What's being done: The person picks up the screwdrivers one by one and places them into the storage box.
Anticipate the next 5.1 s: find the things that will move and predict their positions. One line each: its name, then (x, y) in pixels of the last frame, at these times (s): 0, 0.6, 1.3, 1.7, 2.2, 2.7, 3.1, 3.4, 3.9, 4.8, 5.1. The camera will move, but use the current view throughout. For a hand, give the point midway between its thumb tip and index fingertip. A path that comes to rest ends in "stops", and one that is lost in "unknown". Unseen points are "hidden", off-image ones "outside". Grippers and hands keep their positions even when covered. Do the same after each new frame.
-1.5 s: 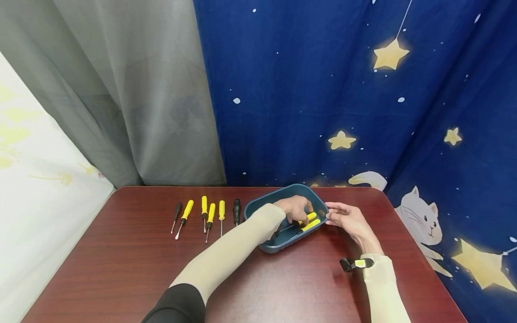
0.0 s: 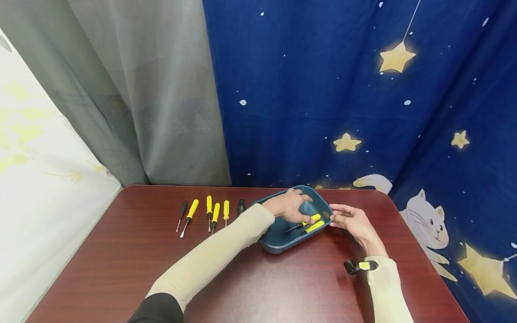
left hand: (309, 211) (304, 201) (286, 188) (275, 186) (260, 183) (249, 182) (239, 182) (229, 182) (213, 183) (190, 191) (186, 196)

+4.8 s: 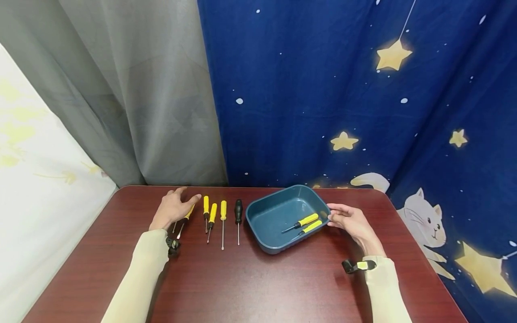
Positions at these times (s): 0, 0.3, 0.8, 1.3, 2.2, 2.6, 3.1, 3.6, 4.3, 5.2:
small black screwdriver: (177, 218) (177, 218) (178, 220) (178, 216) (177, 215) (179, 210) (189, 207) (203, 201) (220, 199) (248, 196)
left hand: (186, 192) (183, 196) (179, 204) (176, 208) (175, 206) (179, 202) (190, 199) (202, 198) (220, 196) (249, 196)

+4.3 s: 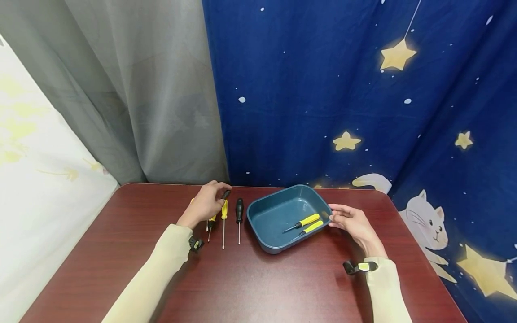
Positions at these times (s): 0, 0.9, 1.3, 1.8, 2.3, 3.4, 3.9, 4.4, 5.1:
small black screwdriver: (222, 198) (250, 197) (261, 196) (266, 196) (272, 199) (285, 205) (290, 207) (296, 209) (304, 213)
left hand: (222, 195) (250, 196) (259, 196) (264, 196) (271, 199) (284, 204) (289, 205) (294, 208) (300, 213)

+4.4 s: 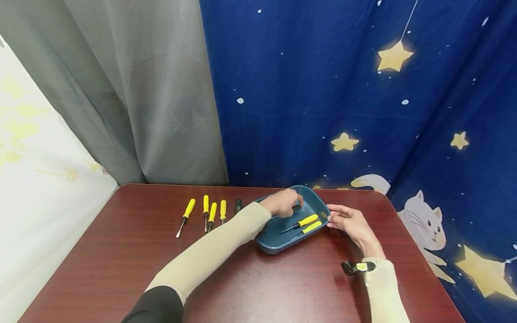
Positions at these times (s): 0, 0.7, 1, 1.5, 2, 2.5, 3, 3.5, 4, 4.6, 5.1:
small black screwdriver: (294, 209) (302, 213) (303, 215) (304, 217) (298, 223) stops
left hand: (292, 208) (298, 213) (300, 215) (302, 217) (303, 217) (307, 219) (307, 217) (310, 211) (308, 202) (295, 189) (283, 185)

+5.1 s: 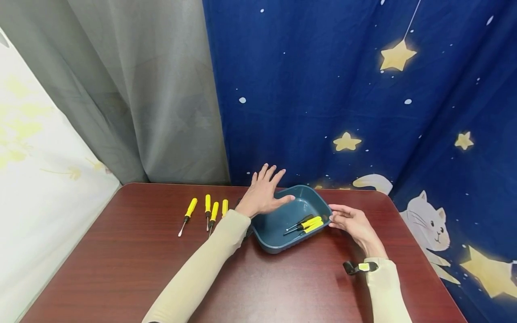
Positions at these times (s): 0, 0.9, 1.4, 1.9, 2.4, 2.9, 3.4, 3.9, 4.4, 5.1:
yellow-handled flathead screwdriver: (187, 216) (187, 216) (187, 216) (187, 216) (187, 216) (187, 216) (187, 216) (187, 216) (192, 208) (195, 208)

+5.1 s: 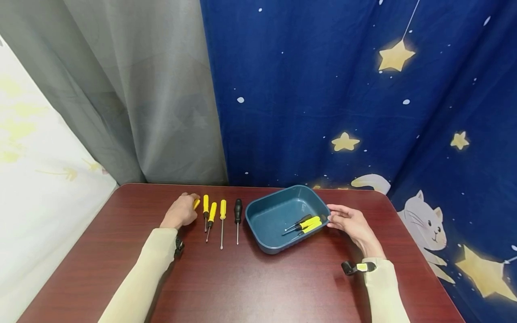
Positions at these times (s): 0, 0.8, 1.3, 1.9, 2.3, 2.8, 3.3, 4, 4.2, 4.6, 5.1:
yellow-handled flathead screwdriver: (193, 209) (193, 208) (193, 208) (198, 206) (201, 205) (205, 205) (212, 205) (226, 204) (229, 205) (238, 205) (249, 204)
left hand: (190, 206) (190, 205) (192, 203) (196, 200) (198, 201) (206, 200) (214, 198) (228, 198) (232, 198) (241, 200) (252, 201)

